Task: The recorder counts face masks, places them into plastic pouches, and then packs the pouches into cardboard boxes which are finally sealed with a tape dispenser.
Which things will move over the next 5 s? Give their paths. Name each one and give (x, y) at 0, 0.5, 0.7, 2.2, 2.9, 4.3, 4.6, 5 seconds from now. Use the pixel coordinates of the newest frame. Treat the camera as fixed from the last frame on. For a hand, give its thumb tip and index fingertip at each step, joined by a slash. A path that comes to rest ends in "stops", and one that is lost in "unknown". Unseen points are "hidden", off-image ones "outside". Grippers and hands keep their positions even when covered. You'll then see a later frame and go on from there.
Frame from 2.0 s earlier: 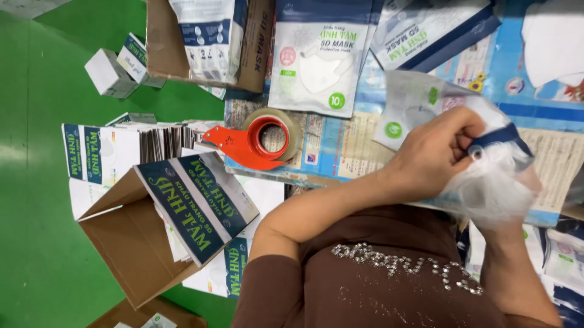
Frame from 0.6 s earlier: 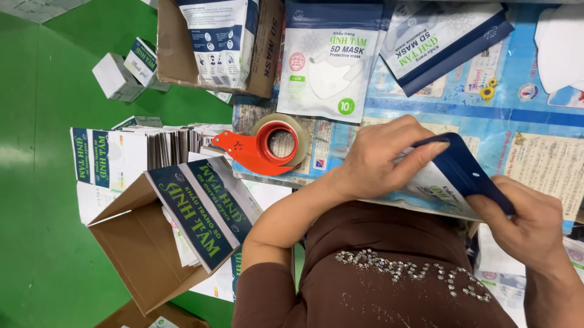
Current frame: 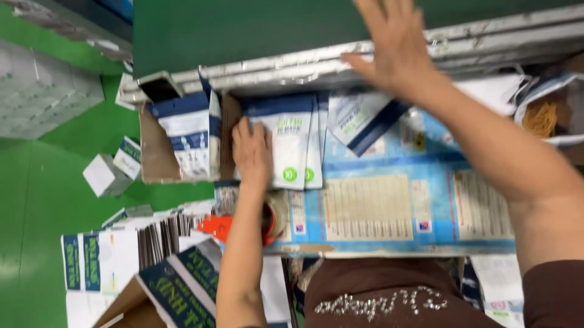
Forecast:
5D mask pouch: (278, 141) (274, 152) (259, 152) stops
5D mask pouch: (365, 121) (365, 121) (365, 121) (365, 121) (365, 121) (345, 117) (364, 130) (364, 168)
bunch of white masks: hidden hidden outside (443, 207) (423, 222) (425, 137) (437, 173) (438, 202)
left hand: (269, 133)/(253, 121) (278, 141)/(268, 131) (327, 142)/(298, 106) (374, 225)/(403, 210) (402, 246)/(412, 230) (369, 143)/(368, 140) (392, 170)/(391, 159) (410, 216)/(398, 201)

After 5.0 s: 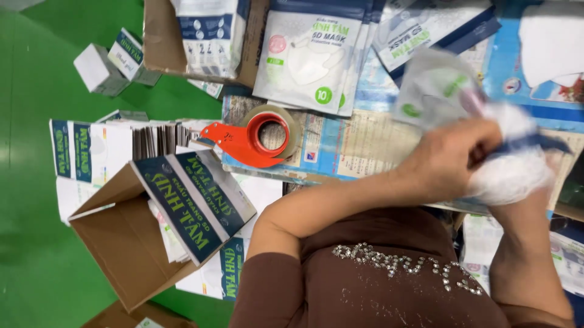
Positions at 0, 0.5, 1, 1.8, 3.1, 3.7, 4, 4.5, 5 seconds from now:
5D mask pouch: (461, 105) (477, 191) (457, 197) (330, 60) (321, 32) stops
5D mask pouch: (429, 29) (429, 29) (429, 29) (452, 32) (470, 29) stops
bunch of white masks: hidden hidden hidden hidden hidden (450, 118) (496, 148) (524, 192) (455, 196)
left hand: (501, 174)/(491, 154) (483, 177)/(493, 158) (463, 181)/(462, 174) (326, 45)/(298, 29) (440, 131)/(427, 131) (426, 134)/(433, 108) (411, 146)/(442, 106) (423, 173)/(468, 144) (422, 185)/(446, 176)
right hand: (474, 162)/(479, 149) (465, 194)/(463, 183) (463, 188)/(464, 180) (413, 43)/(413, 34) unknown

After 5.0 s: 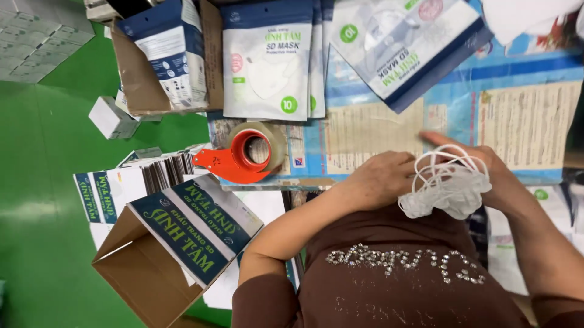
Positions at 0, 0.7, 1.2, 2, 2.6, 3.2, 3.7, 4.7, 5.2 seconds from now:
5D mask pouch: (266, 60) (266, 60) (266, 60) (266, 60) (266, 60) (266, 60) (305, 90) (416, 177) hidden
5D mask pouch: (406, 46) (413, 56) (396, 66) (409, 136) (441, 166) (421, 170) (290, 68) (422, 188) (349, 200)
bunch of white masks: (445, 190) (517, 105) (494, 90) (487, 171) hidden hidden hidden hidden hidden
left hand: (409, 185)/(429, 173) (429, 95)/(432, 75) (435, 87)/(434, 83) (462, 184)/(463, 165) (432, 165)/(434, 148) (421, 145)/(413, 142) (271, 62)/(243, 53) (382, 211)/(359, 138) (304, 268)/(297, 233)
right hand: (439, 169)/(431, 136) (493, 111)/(495, 92) (481, 105)/(482, 82) (454, 163)/(459, 137) (468, 162)/(460, 151) (452, 184)/(457, 181) (364, 23)/(353, 24) unknown

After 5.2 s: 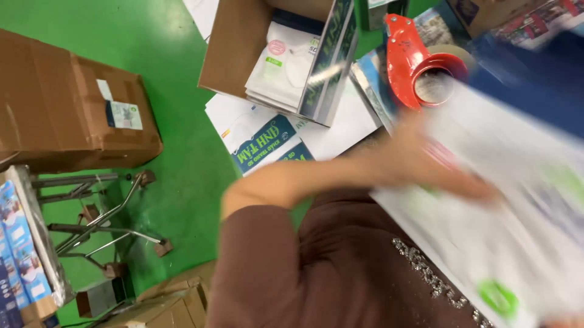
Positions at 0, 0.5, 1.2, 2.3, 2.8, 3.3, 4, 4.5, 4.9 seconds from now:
5D mask pouch: (497, 182) (272, 38) (287, 59) stops
bunch of white masks: hidden hidden hidden hidden hidden outside (542, 243) outside outside
left hand: (458, 184)/(467, 154) (259, 34)/(257, 20) (280, 25)/outside outside outside outside (528, 227)/(560, 223) outside outside
right hand: (534, 251)/(564, 219) (489, 215)/(499, 201) (572, 198)/outside outside unknown

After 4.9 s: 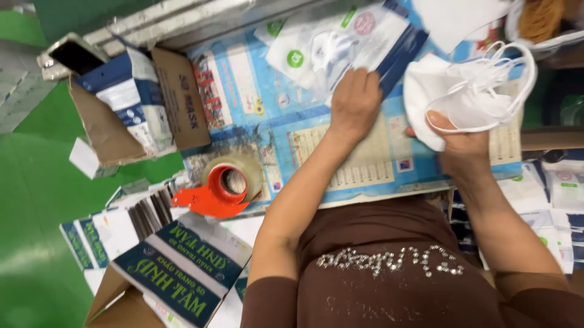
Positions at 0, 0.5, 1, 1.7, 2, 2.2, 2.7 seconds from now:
5D mask pouch: (347, 47) (346, 67) (347, 119) (394, 149) (416, 166) (409, 172) (411, 146)
bunch of white masks: (461, 93) (429, 112) (408, 147) hidden hidden hidden hidden
left hand: (376, 88)/(376, 83) (379, 118)/(375, 111) (390, 130)/(376, 120) (431, 182)/(419, 142) (402, 173)/(403, 155) (401, 179)/(401, 166) (353, 162)/(345, 154)
right hand: (429, 114)/(434, 87) (400, 124)/(395, 110) (399, 164)/(394, 143) (423, 177)/(421, 154) (424, 171)/(419, 158) (415, 172)/(418, 166) (431, 158)/(435, 147)

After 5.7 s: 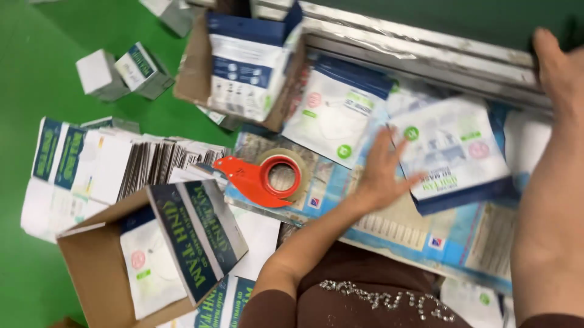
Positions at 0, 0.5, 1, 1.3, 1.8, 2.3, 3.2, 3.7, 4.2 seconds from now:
bunch of white masks: hidden hidden hidden hidden outside outside (455, 215) (433, 217) (420, 248)
left hand: (422, 178)/(407, 139) (432, 163)/(419, 133) (435, 166)/(427, 136) (438, 167)/(429, 137) (434, 167)/(425, 137) (434, 168)/(424, 135) (419, 239)/(419, 162) (388, 224)/(418, 205) (409, 247)/(426, 233)

